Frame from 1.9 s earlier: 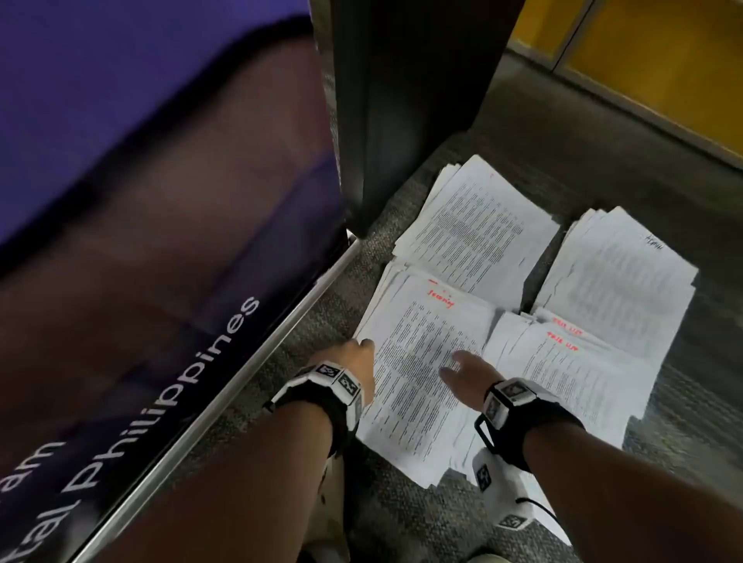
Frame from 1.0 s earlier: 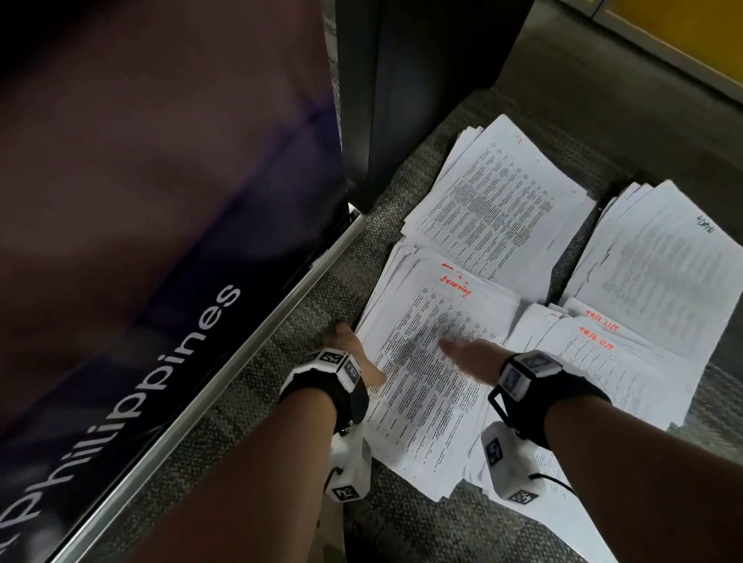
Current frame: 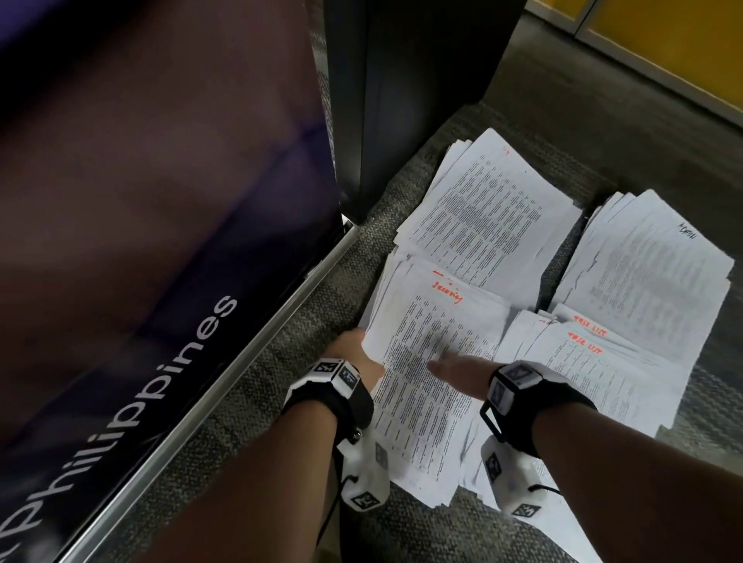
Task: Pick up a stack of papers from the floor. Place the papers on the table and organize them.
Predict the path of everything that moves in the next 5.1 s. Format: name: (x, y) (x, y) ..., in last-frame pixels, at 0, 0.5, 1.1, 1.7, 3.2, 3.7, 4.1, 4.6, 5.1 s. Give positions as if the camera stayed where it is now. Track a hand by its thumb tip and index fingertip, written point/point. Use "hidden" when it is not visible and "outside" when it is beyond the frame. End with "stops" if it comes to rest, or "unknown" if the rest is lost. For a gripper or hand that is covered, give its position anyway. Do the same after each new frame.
stack of printed papers marked "Security" in red: (425, 369) (453, 311) (439, 347) (432, 359) outside hidden hidden hidden hidden
left hand: (376, 362)/(371, 348) (365, 290)/(370, 277) (387, 345)/(374, 324) (388, 364)/(347, 329) unknown
right hand: (426, 358)/(444, 357) (488, 324)/(498, 281) (470, 365)/(476, 324) (447, 390)/(450, 353) outside unknown

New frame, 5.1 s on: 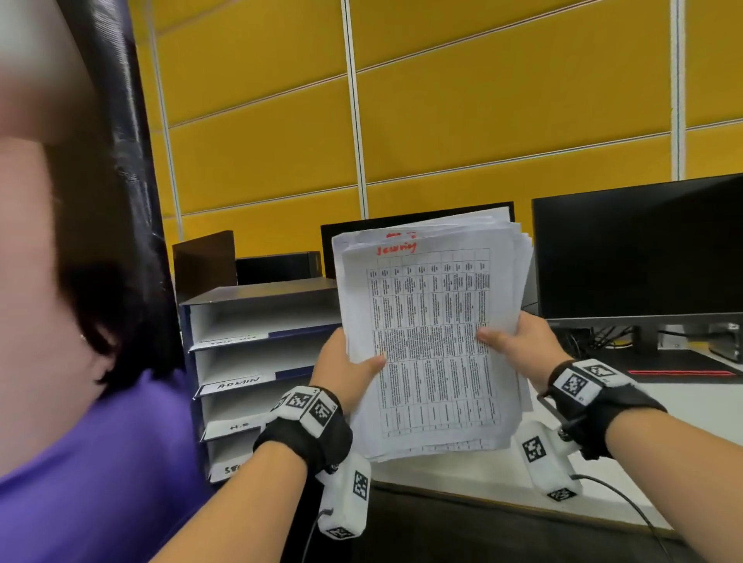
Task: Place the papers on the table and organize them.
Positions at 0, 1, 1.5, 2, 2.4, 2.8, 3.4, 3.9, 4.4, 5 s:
stack of printed papers marked "Security" in red: (432, 339) (487, 347) (487, 342) (479, 348) (478, 350) (478, 354) (478, 352) (479, 354) (481, 355) (492, 354)
left hand: (381, 354)/(370, 333) (440, 332)/(414, 318) (445, 315)/(415, 304) (417, 309)/(392, 290) (417, 284)/(410, 280) (395, 276)/(405, 279) (435, 286)/(423, 276) (399, 271)/(408, 276) (399, 279)/(403, 284) (406, 275)/(409, 277)
right hand: (477, 329)/(480, 314) (513, 345)/(521, 323) (526, 329)/(528, 309) (515, 319)/(519, 297) (516, 320)/(520, 297) (519, 321)/(521, 300) (518, 323)/(520, 302) (521, 323)/(520, 302) (528, 324)/(523, 301) (543, 324)/(538, 302)

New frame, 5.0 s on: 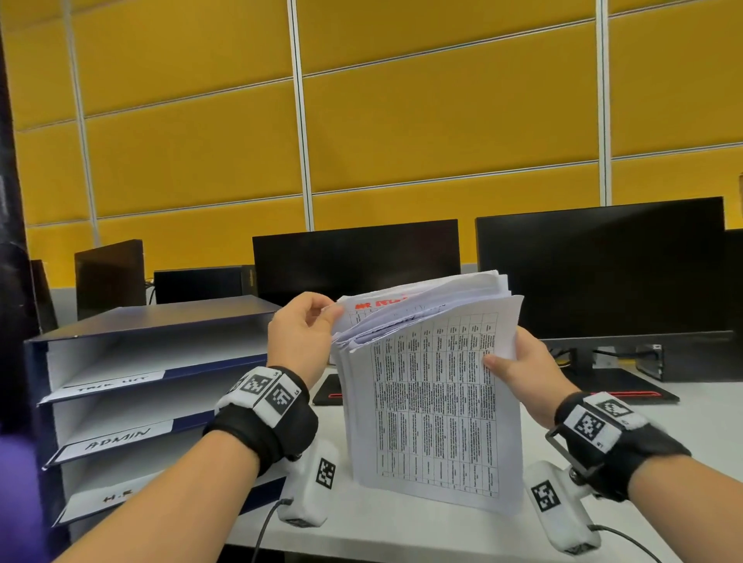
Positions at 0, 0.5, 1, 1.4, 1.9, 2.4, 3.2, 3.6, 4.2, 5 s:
stack of printed papers marked "Security" in red: (430, 394) (439, 395) (441, 394) (448, 401) (458, 404) (492, 406) (601, 374) (585, 356) (498, 378) (465, 378)
left hand: (333, 301)/(336, 304) (338, 300)/(346, 303) (325, 310)/(330, 314) (360, 337)/(357, 335) (325, 311)/(323, 323) (326, 319)/(323, 328) (336, 313)/(334, 317) (331, 296)/(327, 298) (351, 290)/(352, 295) (375, 260)/(378, 271)
right hand: (485, 355)/(479, 331) (492, 357)/(486, 333) (494, 358)/(489, 334) (502, 358)/(498, 335) (514, 359)/(508, 338) (556, 359)/(554, 336) (678, 332)/(680, 309) (673, 298)/(665, 284) (566, 309)/(558, 289) (517, 329)/(517, 312)

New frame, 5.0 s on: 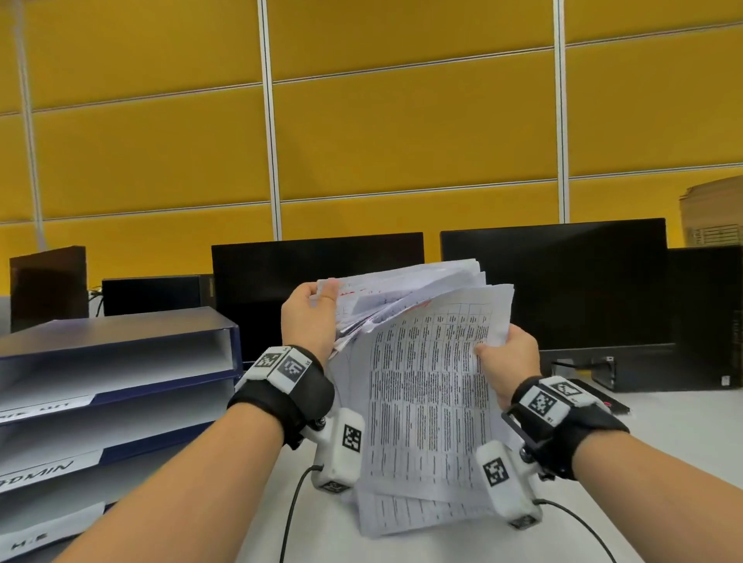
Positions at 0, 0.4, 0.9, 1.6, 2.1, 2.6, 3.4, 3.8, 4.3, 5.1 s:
stack of printed papers marked "Security" in red: (423, 397) (410, 404) (420, 406) (425, 399) (419, 408) (419, 404) (422, 405) (422, 407) (432, 412) (501, 392)
left hand: (331, 274)/(335, 286) (317, 293)/(331, 312) (295, 289)/(332, 304) (382, 347)/(355, 334) (373, 345)/(368, 348) (377, 366)/(355, 354) (342, 310)/(343, 307) (334, 308)/(338, 316) (322, 328)/(318, 338) (287, 321)/(291, 332)
right hand: (475, 345)/(475, 328) (457, 357)/(456, 341) (472, 356)/(472, 337) (454, 377)/(469, 337) (456, 376)/(463, 344) (447, 384)/(453, 345) (465, 383)/(462, 353) (466, 385)/(463, 356) (477, 382)/(470, 357) (554, 364)/(551, 333)

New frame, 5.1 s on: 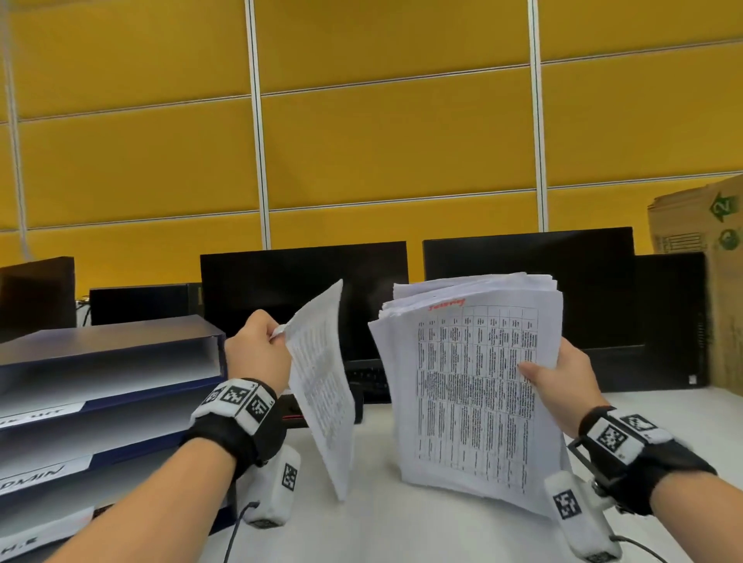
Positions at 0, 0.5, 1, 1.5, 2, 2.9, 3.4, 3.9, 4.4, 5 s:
stack of printed papers marked "Security" in red: (476, 392) (425, 405) (421, 405) (406, 407) (401, 412) (386, 417) (388, 418) (390, 419) (393, 418) (401, 413)
left hand: (273, 328)/(277, 339) (340, 320)/(344, 327) (355, 337)/(348, 333) (361, 350)/(332, 337) (341, 350)/(328, 346) (330, 345)/(301, 319) (333, 351)/(330, 337) (359, 352)/(354, 324) (366, 339)/(370, 307) (354, 341)/(336, 309)
right hand: (524, 365)/(522, 336) (475, 375)/(469, 348) (469, 373)/(467, 347) (439, 384)/(460, 328) (438, 379)/(451, 337) (432, 381)/(437, 349) (434, 383)/(437, 350) (433, 384)/(436, 351) (436, 387)/(436, 350) (446, 381)/(443, 348)

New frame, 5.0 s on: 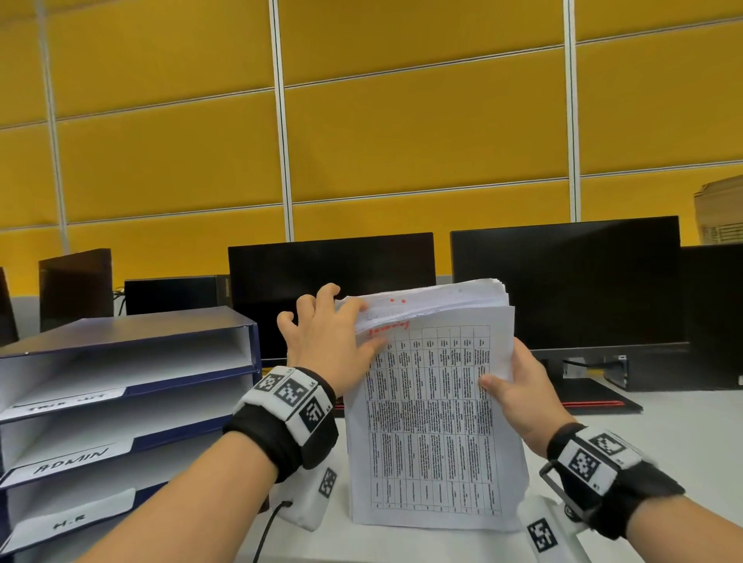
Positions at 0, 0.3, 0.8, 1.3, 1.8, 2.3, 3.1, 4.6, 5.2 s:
stack of printed papers marked "Security" in red: (434, 406) (434, 411) (433, 411) (417, 402) (419, 401) (419, 400) (409, 404) (406, 404) (404, 394)
left hand: (386, 332)/(366, 300) (391, 331)/(365, 320) (370, 324)/(338, 302) (365, 330)/(347, 323) (360, 377)/(351, 363) (356, 380)/(350, 367) (346, 325)/(338, 321) (343, 351)/(339, 349) (338, 386)/(332, 363)
right hand: (480, 375)/(478, 341) (485, 382)/(479, 348) (485, 382)/(476, 354) (449, 390)/(456, 335) (459, 396)/(463, 349) (464, 394)/(461, 354) (454, 349)/(468, 312) (446, 375)/(455, 339) (458, 395)/(456, 360)

